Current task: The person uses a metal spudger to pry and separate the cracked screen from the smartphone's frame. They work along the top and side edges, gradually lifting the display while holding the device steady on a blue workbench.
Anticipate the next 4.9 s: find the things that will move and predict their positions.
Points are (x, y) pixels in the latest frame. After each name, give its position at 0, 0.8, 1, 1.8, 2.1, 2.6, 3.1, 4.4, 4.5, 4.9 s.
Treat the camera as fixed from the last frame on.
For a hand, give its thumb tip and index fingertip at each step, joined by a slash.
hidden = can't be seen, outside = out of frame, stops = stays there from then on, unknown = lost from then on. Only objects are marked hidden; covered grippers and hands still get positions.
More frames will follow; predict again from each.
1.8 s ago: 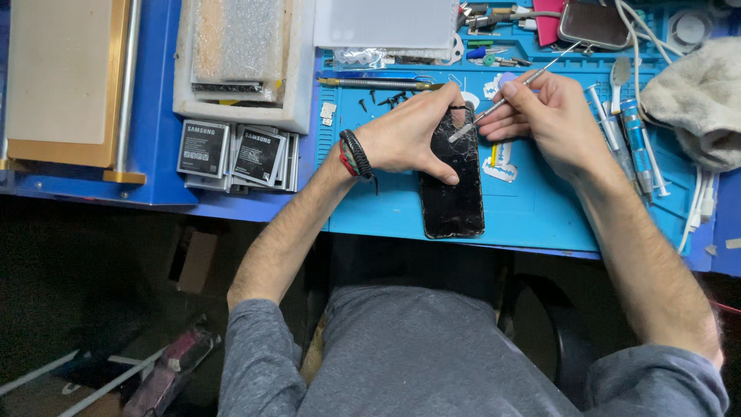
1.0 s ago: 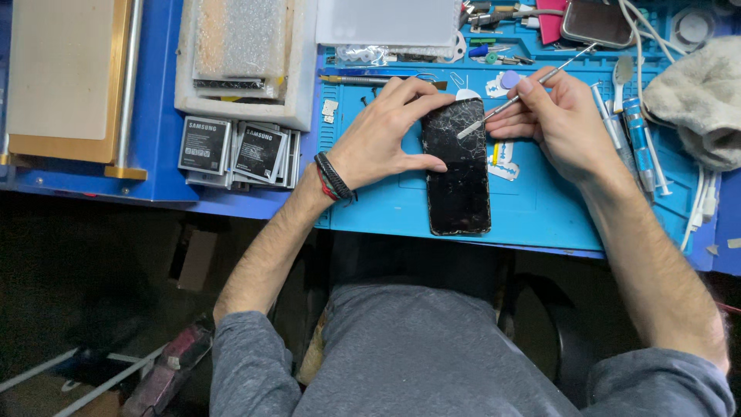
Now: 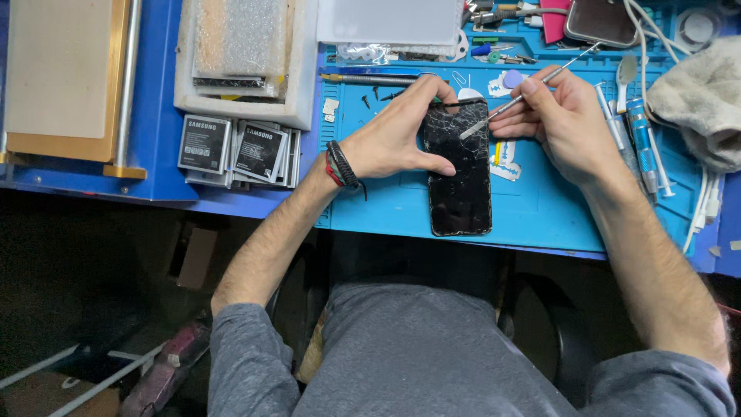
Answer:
right hand: (523, 79)/(515, 92) (528, 76)/(535, 81) (526, 76)/(535, 81) (522, 79)/(531, 82) (523, 80)/(532, 83) (523, 81)/(533, 81) (520, 82)/(528, 83) (512, 86)/(522, 87) stops

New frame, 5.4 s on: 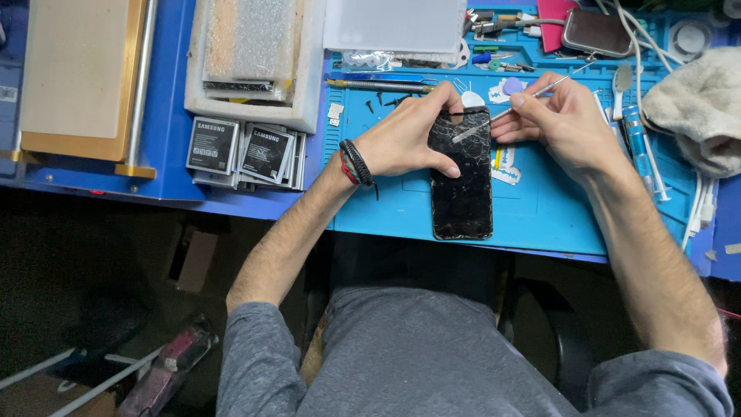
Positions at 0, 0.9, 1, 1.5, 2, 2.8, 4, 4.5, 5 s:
black smartphone with cracked screen: (461, 173) (461, 173) (461, 173) (460, 172) (460, 173) (460, 174) (439, 171) (445, 167) (471, 151)
metal spudger: (524, 101) (529, 101) (531, 101) (530, 102) (530, 103) (533, 105) (560, 116) (502, 147) (528, 147)
left hand: (462, 179)/(453, 118) (460, 180)/(455, 118) (461, 180)/(453, 118) (458, 190)/(462, 126) (454, 195)/(459, 127) (455, 194)/(458, 126) (441, 173)/(427, 116) (453, 165)/(453, 82) (458, 147)/(452, 73)
right hand: (512, 95)/(520, 99) (523, 90)/(530, 97) (522, 91)/(531, 95) (520, 94)/(529, 99) (521, 98)/(529, 99) (522, 99)/(528, 106) (547, 97)/(537, 94) (464, 169)/(473, 160) (486, 162)/(506, 154)

